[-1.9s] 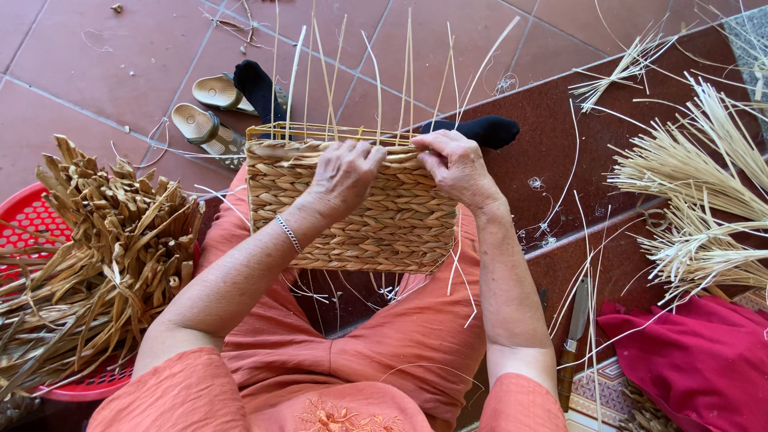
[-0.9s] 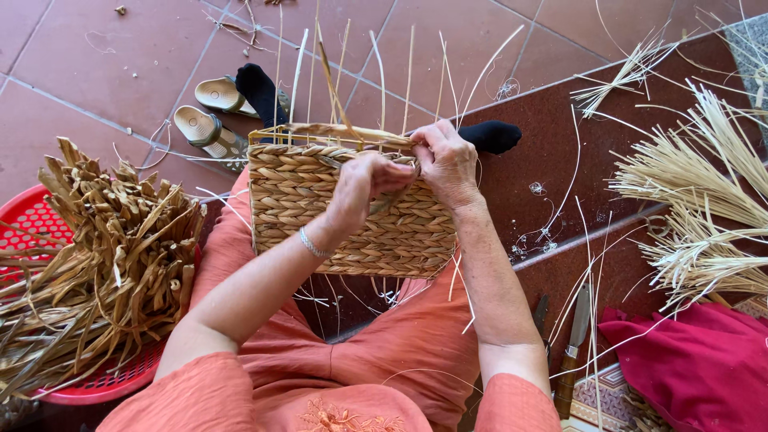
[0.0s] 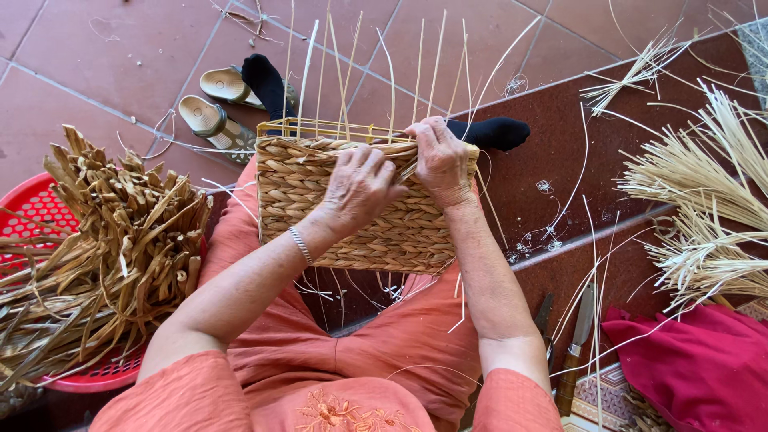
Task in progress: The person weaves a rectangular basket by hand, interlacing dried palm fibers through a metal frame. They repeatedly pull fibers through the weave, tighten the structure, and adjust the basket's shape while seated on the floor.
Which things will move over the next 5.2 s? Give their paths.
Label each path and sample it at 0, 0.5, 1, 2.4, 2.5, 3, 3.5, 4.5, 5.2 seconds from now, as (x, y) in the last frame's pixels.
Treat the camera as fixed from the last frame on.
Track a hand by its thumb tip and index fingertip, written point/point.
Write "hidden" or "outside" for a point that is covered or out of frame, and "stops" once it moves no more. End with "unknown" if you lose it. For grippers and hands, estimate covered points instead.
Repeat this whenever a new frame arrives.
rectangular woven basket on metal frame: (358, 202) (360, 204) (360, 204) (362, 185) (360, 184) (362, 182) (357, 192) (365, 198) (363, 198)
long dried palm fiber strand: hidden hidden hidden hidden hidden (96, 208) (226, 185) (282, 181) (278, 184)
left hand: (395, 185)/(386, 163) (379, 145)/(392, 132) (411, 113)/(410, 112) (122, 187)/(120, 186) (116, 203)/(116, 199) (110, 204)/(110, 197) (344, 150)/(346, 130) (386, 188)/(389, 173) (381, 145)/(383, 136)
right hand: (419, 128)/(411, 124) (417, 144)/(417, 137) (425, 134)/(421, 130) (416, 119)/(416, 113) (418, 117)/(416, 111) (417, 117)/(415, 110) (422, 138)/(428, 136) (412, 123)/(403, 119) (408, 137)/(407, 131)

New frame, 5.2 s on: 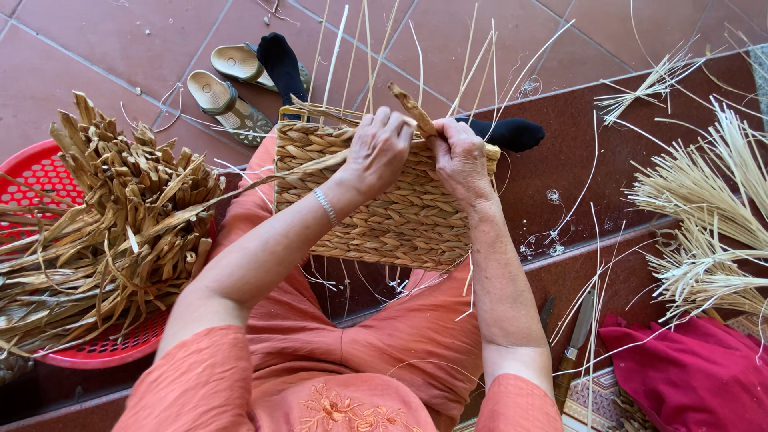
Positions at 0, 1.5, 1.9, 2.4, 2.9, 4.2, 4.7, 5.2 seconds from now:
long dried palm fiber strand: (294, 172) (293, 189) (293, 189) (273, 180) (289, 104) (357, 58) (390, 64) (419, 102)
left hand: (400, 139)/(403, 131) (372, 158)/(371, 153) (368, 170)/(363, 152) (352, 170)/(352, 155) (373, 120)/(369, 113) (398, 108)/(398, 110) (396, 126)/(410, 136) (400, 137)/(405, 142)
right hand: (431, 134)/(430, 128) (418, 128)/(423, 133) (413, 124)/(408, 121) (405, 158)/(399, 136) (397, 157)/(402, 145) (403, 174)/(407, 161) (406, 171)/(407, 156) (398, 160)/(409, 156)

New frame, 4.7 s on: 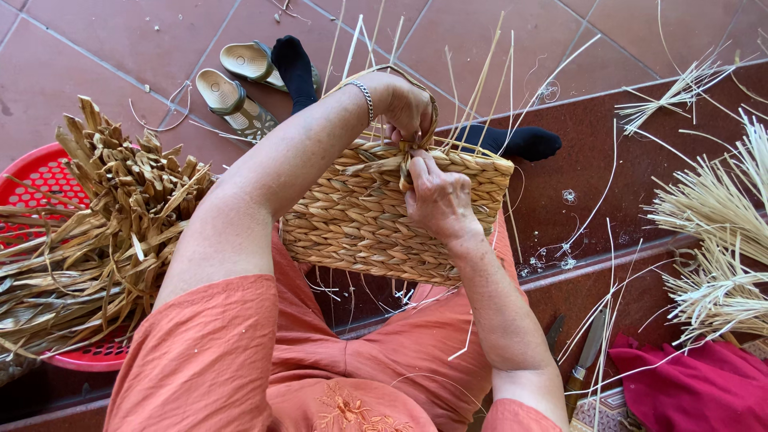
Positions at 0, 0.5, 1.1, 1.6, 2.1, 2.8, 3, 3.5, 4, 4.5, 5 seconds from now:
long dried palm fiber strand: (402, 72) (432, 112) (400, 62) (373, 75) (385, 40) (457, 105) (457, 93) (452, 99) (481, 151) (471, 160) (471, 154)
left hand: (407, 136)/(421, 146) (410, 149)/(416, 153) (417, 140)/(417, 140) (423, 133)/(423, 122) (394, 134)/(375, 126) (397, 137)/(396, 126) (394, 120)/(393, 112) (392, 127)/(390, 115) (388, 126)/(395, 112) (396, 126)/(383, 126) (394, 95)/(400, 86)
right hand: (415, 186)/(417, 172) (407, 176)/(419, 173) (496, 164)/(503, 155) (496, 167)/(502, 161) (420, 151)/(441, 114) (437, 128)/(447, 128) (435, 135)/(438, 132) (434, 133)/(438, 130) (458, 133)/(470, 128) (448, 138)/(451, 130) (455, 139)/(455, 126)

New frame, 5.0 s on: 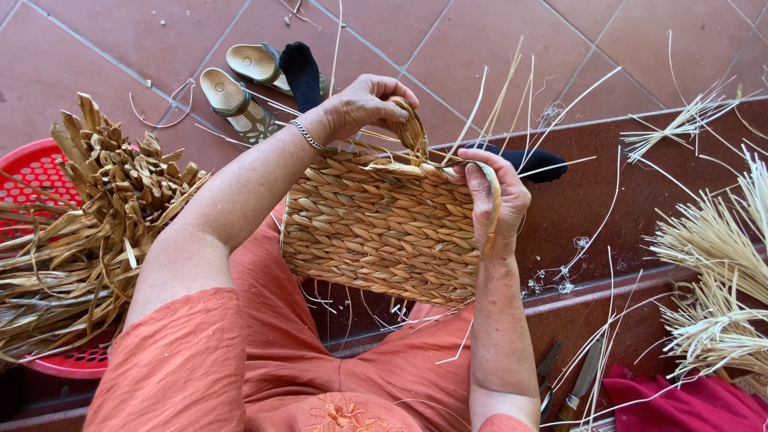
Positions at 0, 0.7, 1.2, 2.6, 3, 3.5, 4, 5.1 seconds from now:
rectangular woven basket on metal frame: (391, 228) (393, 228) (390, 229) (416, 347) (407, 332) (404, 323) (400, 315) (404, 312)
long dried palm fiber strand: (494, 198) (462, 209) (468, 205) outside outside outside outside outside
left hand: (408, 116)/(413, 107) (404, 108)/(406, 112) (416, 133)/(408, 135) (431, 328)/(424, 307) (422, 292)/(425, 297) (420, 300)/(420, 300) (434, 283)/(437, 266) (429, 267)/(430, 262)
right hand: (468, 167)/(469, 154) (434, 176)/(437, 156) (470, 165)/(494, 167) (487, 357)/(560, 350) (464, 340)/(529, 336) (463, 333)/(526, 324) (461, 335)/(525, 320) (467, 322)/(526, 305)

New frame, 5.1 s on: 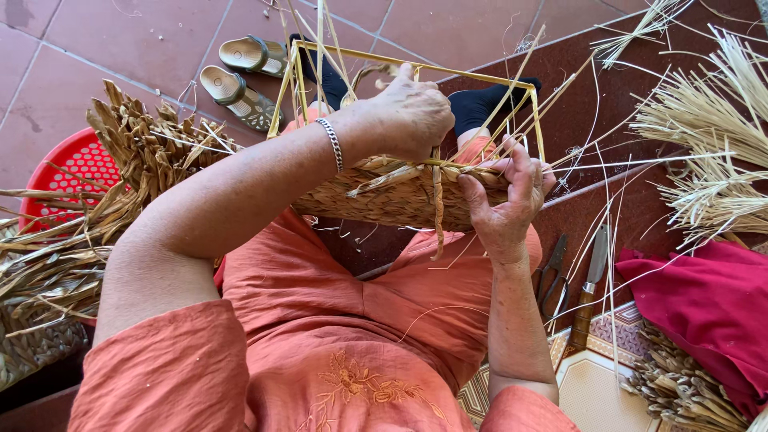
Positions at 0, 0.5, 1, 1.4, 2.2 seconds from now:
rectangular woven basket on metal frame: (403, 180) (399, 176) (405, 166) (395, 165) (401, 165)
long dried palm fiber strand: (437, 198) (436, 115) (414, 88) (381, 47) (392, 50)
left hand: (419, 143)/(420, 141) (423, 76)/(425, 58) (512, 24)/(503, 25) (384, 131)/(378, 135) (406, 136)/(403, 124)
right hand: (459, 176)/(505, 141) (455, 182)/(501, 147) (490, 186)/(554, 171) (399, 140)/(411, 118) (430, 131)/(432, 136)

